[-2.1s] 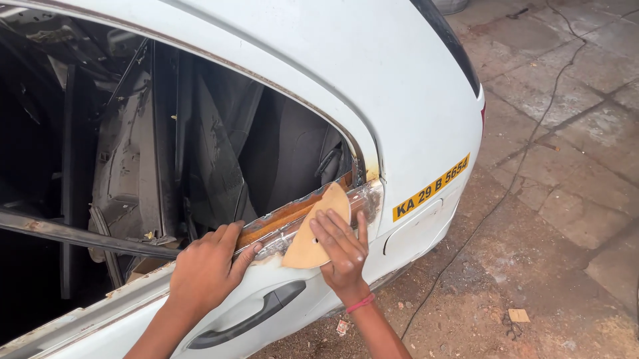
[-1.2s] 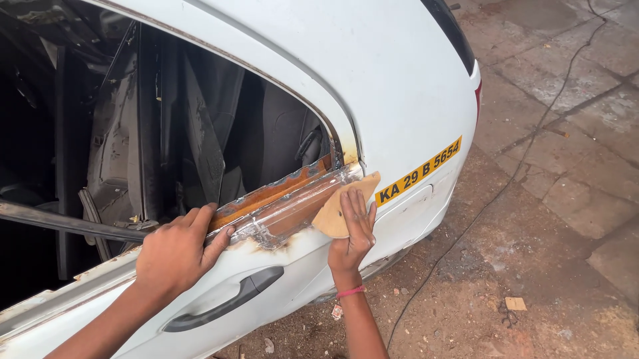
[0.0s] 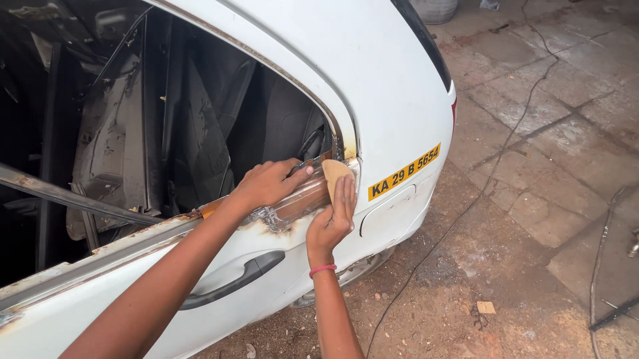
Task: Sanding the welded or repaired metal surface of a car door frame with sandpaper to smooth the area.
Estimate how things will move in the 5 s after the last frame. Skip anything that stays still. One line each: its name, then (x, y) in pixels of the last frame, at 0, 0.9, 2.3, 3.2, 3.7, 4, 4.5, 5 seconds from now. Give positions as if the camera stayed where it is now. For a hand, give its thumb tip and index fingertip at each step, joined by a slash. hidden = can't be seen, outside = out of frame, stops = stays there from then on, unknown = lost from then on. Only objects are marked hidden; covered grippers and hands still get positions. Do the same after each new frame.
tan half-round sandpaper: (338, 179) (336, 169) (335, 179) (331, 198) (312, 208) (318, 215) (342, 199) (280, 221)
left hand: (309, 167)/(297, 160) (294, 163)/(296, 168) (296, 167)/(298, 177) (291, 165)/(293, 175) (286, 170)/(289, 173) (277, 209)/(266, 189) (272, 193)/(266, 187) (259, 187)/(255, 182)
right hand: (331, 199)/(338, 172) (329, 194)/(335, 166) (329, 199)/(339, 172) (320, 209)/(332, 183) (308, 235)/(317, 206) (316, 240)/(329, 212) (315, 229)/(328, 201) (293, 240)/(307, 211)

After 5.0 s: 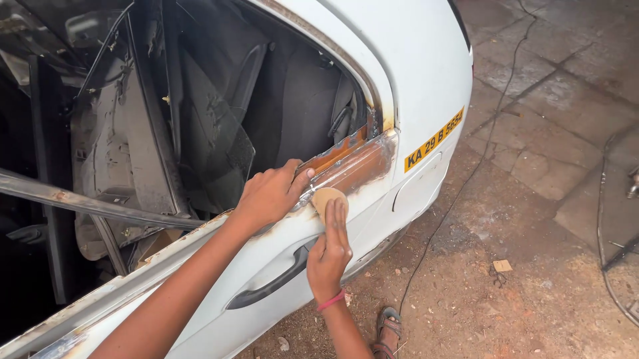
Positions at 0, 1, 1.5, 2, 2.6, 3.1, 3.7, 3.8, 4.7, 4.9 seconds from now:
tan half-round sandpaper: (329, 204) (362, 178) (341, 197) (337, 207) (354, 187) (266, 231) (277, 223) (270, 236) (266, 254) (273, 244)
right hand: (345, 222)/(357, 190) (361, 201)/(373, 168) (343, 227)/(345, 192) (338, 230)/(337, 195) (338, 212)/(324, 195) (281, 236)/(263, 228) (285, 232)/(269, 221) (285, 239)/(268, 232) (291, 265)/(274, 240) (292, 255)/(301, 211)

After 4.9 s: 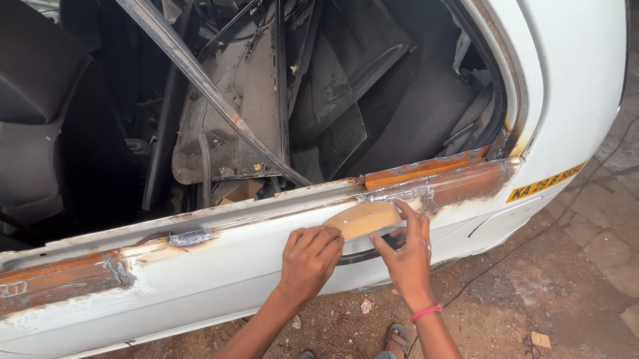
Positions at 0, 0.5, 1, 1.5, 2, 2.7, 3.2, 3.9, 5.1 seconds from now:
tan half-round sandpaper: (362, 219) (346, 215) (335, 221) (317, 224) (349, 219) (406, 203) (363, 220) (347, 238) (392, 201)
left hand: (339, 249)/(341, 241) (310, 226)/(324, 209) (299, 225)/(315, 210) (293, 234)/(306, 210) (307, 229)/(320, 206) (375, 212)/(388, 195) (329, 229)/(341, 208) (330, 237)/(340, 217) (289, 164)/(284, 169)
right hand: (374, 236)/(398, 201) (376, 208)/(374, 196) (372, 215)/(356, 201) (360, 221)/(347, 205) (377, 218)/(368, 200) (430, 205)/(428, 188) (406, 218)/(393, 199) (362, 244)/(352, 218) (370, 221)/(357, 199)

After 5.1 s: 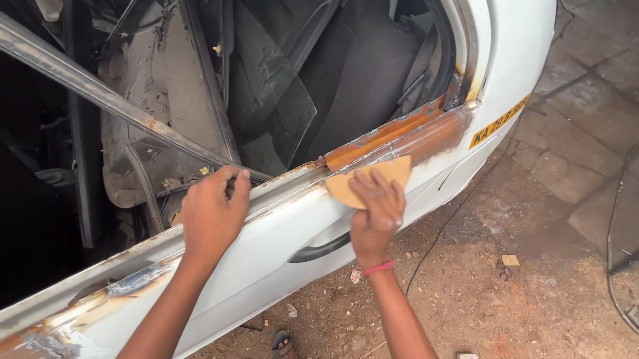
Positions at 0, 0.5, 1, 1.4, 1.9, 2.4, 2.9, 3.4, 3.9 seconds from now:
tan half-round sandpaper: (369, 182) (320, 212) (379, 178) (344, 209) (432, 172) (420, 169) (438, 153) (465, 125) (425, 154)
left hand: (247, 173)/(242, 178) (242, 171)/(256, 170) (259, 174)/(268, 176) (255, 156)/(258, 170) (282, 162)/(272, 163) (308, 192)/(291, 174) (391, 135)/(369, 121) (382, 127)/(378, 132) (385, 126)/(379, 129)
right hand: (351, 209)/(332, 190) (333, 218)/(312, 209) (354, 210)/(346, 182) (371, 216)/(366, 191) (399, 201)/(406, 174) (416, 183)/(425, 153) (423, 175)/(439, 145) (441, 148)/(452, 119) (425, 165)/(429, 134)

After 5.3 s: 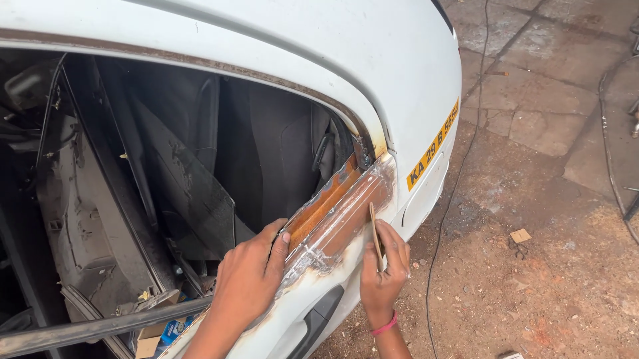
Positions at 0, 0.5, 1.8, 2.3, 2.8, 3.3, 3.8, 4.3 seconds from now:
tan half-round sandpaper: (376, 237) (387, 195) (373, 208) (386, 189) (396, 165) (381, 205) (396, 180) (386, 191)
left hand: (285, 236)/(284, 221) (283, 237)/(283, 214) (285, 234)/(284, 217) (287, 233)/(288, 222) (286, 234)/(285, 220) (320, 192)/(317, 192) (337, 200)/(329, 198) (352, 199)/(322, 197)
right hand: (373, 248)/(380, 224) (375, 230)/(386, 205) (372, 233)/(379, 192) (377, 220)/(386, 183) (382, 204)/(394, 167) (382, 229)/(388, 188) (385, 214)/(395, 176) (388, 225)/(393, 184)

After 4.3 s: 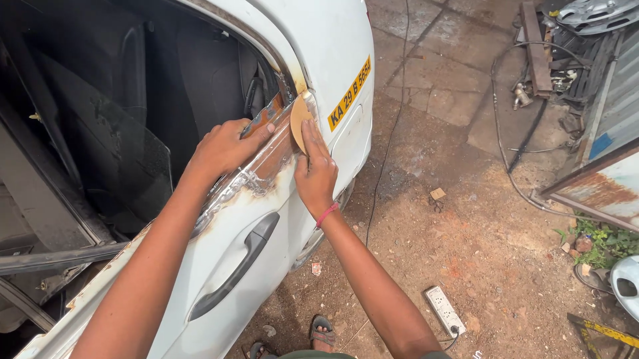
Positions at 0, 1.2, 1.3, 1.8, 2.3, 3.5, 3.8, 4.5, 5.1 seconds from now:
tan half-round sandpaper: (303, 126) (293, 126) (295, 127) (279, 142) (305, 114) (260, 166) (239, 207) (178, 228) (208, 244)
left hand: (273, 128)/(254, 137) (265, 126)/(251, 140) (266, 127)/(252, 139) (265, 128)/(251, 137) (251, 130)/(248, 139) (177, 178)/(164, 170) (151, 226)/(153, 220) (146, 220)/(157, 210) (150, 233)/(167, 221)
right hand: (308, 155)/(307, 118) (295, 155)/(296, 121) (296, 156)/(298, 121) (286, 168)/(285, 131) (303, 145)/(304, 113) (277, 182)/(273, 149) (259, 213)/(251, 181) (213, 237)/(187, 211) (246, 239)/(215, 219)

